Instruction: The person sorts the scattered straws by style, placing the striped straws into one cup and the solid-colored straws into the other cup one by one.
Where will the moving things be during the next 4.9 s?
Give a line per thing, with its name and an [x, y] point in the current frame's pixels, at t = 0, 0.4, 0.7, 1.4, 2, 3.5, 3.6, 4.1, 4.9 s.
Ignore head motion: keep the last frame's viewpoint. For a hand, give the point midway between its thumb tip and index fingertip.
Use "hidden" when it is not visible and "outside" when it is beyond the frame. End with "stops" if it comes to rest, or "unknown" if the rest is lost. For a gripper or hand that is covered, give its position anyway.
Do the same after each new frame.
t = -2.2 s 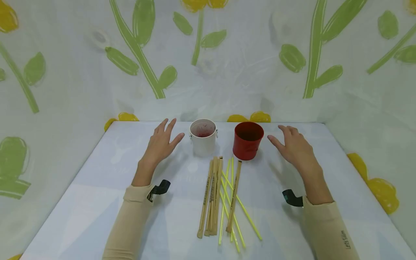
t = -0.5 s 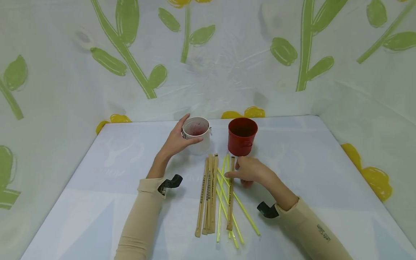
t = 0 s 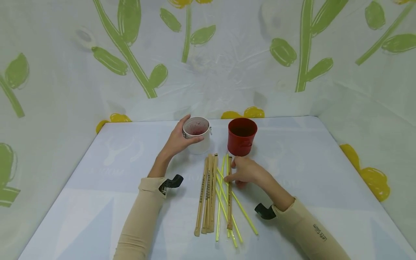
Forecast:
brown paper-wrapped straw: [229, 194] [230, 192] [231, 192] [233, 187] [228, 168] [217, 110] [216, 107] [213, 98] [209, 93]
right hand: [227, 176] [225, 174] [225, 173] [226, 169] [222, 155] [216, 106] [216, 104] [212, 95] [208, 90]

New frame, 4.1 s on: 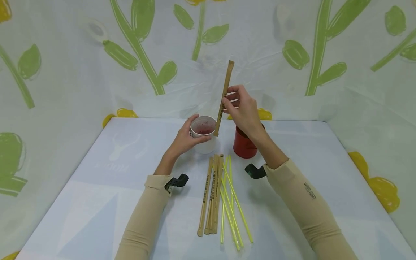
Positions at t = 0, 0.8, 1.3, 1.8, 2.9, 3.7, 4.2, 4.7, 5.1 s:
brown paper-wrapped straw: [224, 98] [220, 93] [216, 104] [213, 108] [207, 114] stops
right hand: [223, 95] [220, 90] [216, 98] [212, 103] [205, 110] [214, 113] [220, 143] [220, 159] [217, 164]

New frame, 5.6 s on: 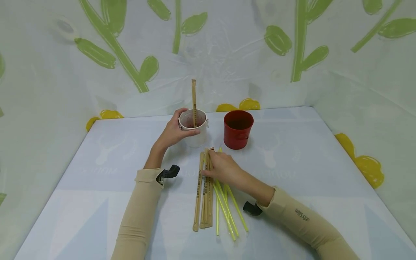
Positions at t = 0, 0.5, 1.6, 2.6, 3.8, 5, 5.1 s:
brown paper-wrapped straw: [207, 187] [203, 188] [219, 175] [218, 158] [216, 140] [213, 103] [212, 99]
right hand: [202, 163] [204, 170] [208, 160] [211, 144] [211, 131] [209, 99] [208, 96]

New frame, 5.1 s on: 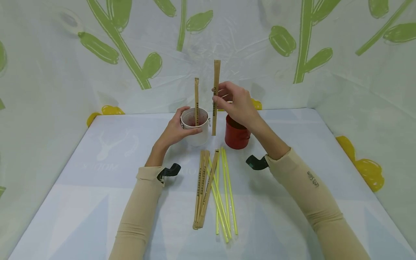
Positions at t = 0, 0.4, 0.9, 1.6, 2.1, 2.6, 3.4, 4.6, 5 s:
brown paper-wrapped straw: [216, 97] [214, 83] [211, 83] [207, 96] [203, 105] [202, 107] [193, 106] stops
right hand: [212, 94] [210, 81] [209, 81] [203, 93] [199, 102] [199, 105] [200, 104] [209, 123] [208, 138]

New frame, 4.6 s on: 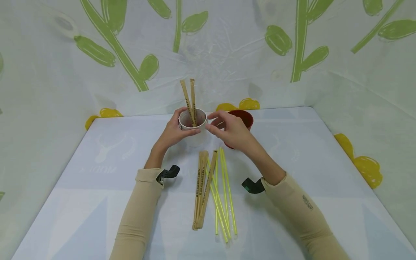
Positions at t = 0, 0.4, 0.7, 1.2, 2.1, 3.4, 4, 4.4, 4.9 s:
brown paper-wrapped straw: [208, 189] [208, 189] [208, 189] [208, 189] [206, 190] [220, 184] [221, 179] [221, 176] [221, 174]
right hand: [206, 124] [205, 138] [208, 144] [212, 155] [206, 169] [207, 166] [209, 160] [210, 157] [212, 155]

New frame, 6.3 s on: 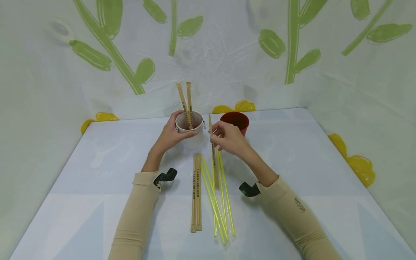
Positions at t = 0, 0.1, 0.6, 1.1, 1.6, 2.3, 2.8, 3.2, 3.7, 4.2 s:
brown paper-wrapped straw: [213, 152] [213, 149] [211, 137] [207, 118] [205, 105] [204, 94] [204, 88] [202, 98] [199, 108] [198, 110]
right hand: [209, 135] [209, 133] [206, 124] [205, 109] [204, 97] [203, 87] [204, 80] [201, 89] [199, 102] [197, 107]

